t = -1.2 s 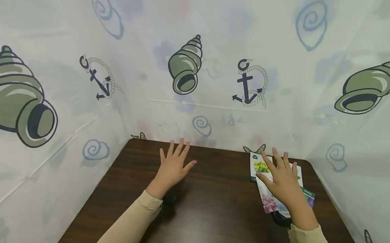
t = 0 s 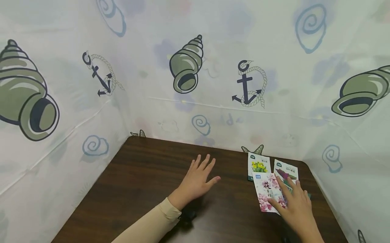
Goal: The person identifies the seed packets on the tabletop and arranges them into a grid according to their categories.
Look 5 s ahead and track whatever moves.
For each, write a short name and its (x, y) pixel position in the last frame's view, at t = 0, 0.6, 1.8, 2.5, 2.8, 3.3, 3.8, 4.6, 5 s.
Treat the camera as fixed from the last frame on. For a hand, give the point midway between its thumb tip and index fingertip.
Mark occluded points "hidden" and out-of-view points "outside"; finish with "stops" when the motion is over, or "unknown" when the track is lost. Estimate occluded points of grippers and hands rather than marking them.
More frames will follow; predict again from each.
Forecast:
pink blossom seed packet: (268, 192) (268, 192) (268, 192) (270, 191) (269, 191) (267, 192) (263, 196) (261, 197) (258, 194)
right hand: (267, 187) (278, 192) (281, 194) (279, 194) (277, 196) (274, 197) (274, 198) stops

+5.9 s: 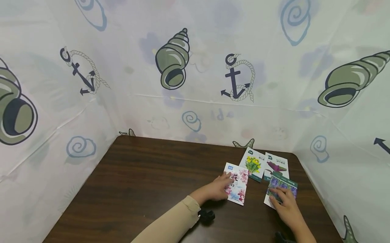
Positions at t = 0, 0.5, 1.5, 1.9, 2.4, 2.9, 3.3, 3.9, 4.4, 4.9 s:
pink blossom seed packet: (235, 184) (227, 181) (215, 177) (206, 172) (190, 164) (182, 158) stops
lavender seed packet: (281, 192) (281, 192) (281, 192) (281, 192) (281, 192) (281, 192) (281, 192) (279, 194) (275, 202) (270, 205)
left hand: (226, 187) (218, 185) (207, 182) (198, 177) (183, 169) (172, 163) (177, 165) stops
right hand: (264, 193) (264, 193) (264, 193) (263, 193) (264, 193) (263, 193) (263, 194) (265, 194) (262, 198) (257, 201)

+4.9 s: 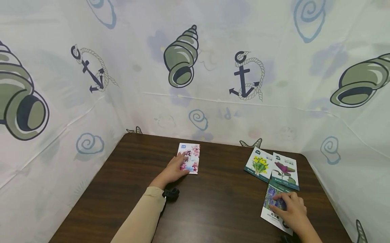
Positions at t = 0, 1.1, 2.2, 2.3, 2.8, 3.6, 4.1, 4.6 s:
lavender seed packet: (278, 206) (264, 209) (248, 198) (248, 198) (241, 192) (232, 179) (228, 172) (224, 166)
right hand: (265, 202) (252, 204) (237, 201) (236, 199) (231, 193) (223, 181) (218, 175) (216, 171)

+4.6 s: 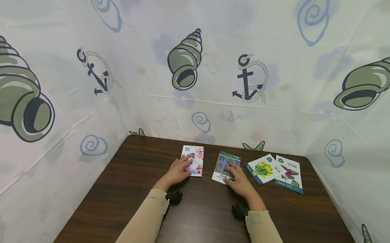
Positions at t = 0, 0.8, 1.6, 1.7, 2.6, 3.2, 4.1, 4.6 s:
right hand: (219, 173) (219, 173) (220, 173) (219, 173) (239, 163) (247, 167) (245, 170) (245, 171)

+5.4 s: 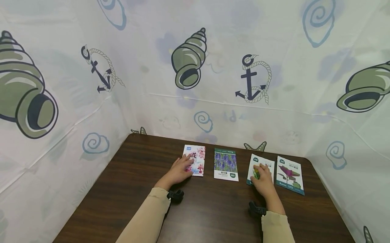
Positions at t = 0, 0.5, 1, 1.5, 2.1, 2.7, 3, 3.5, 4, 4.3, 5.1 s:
yellow flower seed packet: (261, 171) (260, 172) (260, 175) (260, 178) (262, 185) (262, 190) (262, 191) (261, 191) (257, 192) (256, 192) (244, 192)
right hand: (247, 172) (248, 171) (247, 174) (247, 177) (249, 183) (249, 188) (248, 189) (248, 189) (244, 192) (243, 192) (232, 194)

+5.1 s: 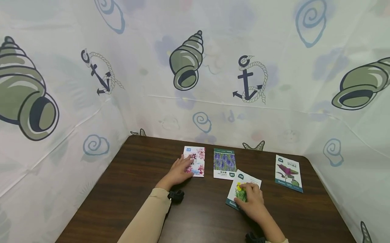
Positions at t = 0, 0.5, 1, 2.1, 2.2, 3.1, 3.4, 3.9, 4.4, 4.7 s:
yellow flower seed packet: (243, 191) (234, 192) (232, 193) (224, 189) (223, 190) (211, 197) (205, 200) (199, 201) (194, 203) (193, 202)
right hand: (232, 193) (224, 194) (223, 198) (216, 198) (215, 200) (205, 211) (201, 214) (197, 216) stops

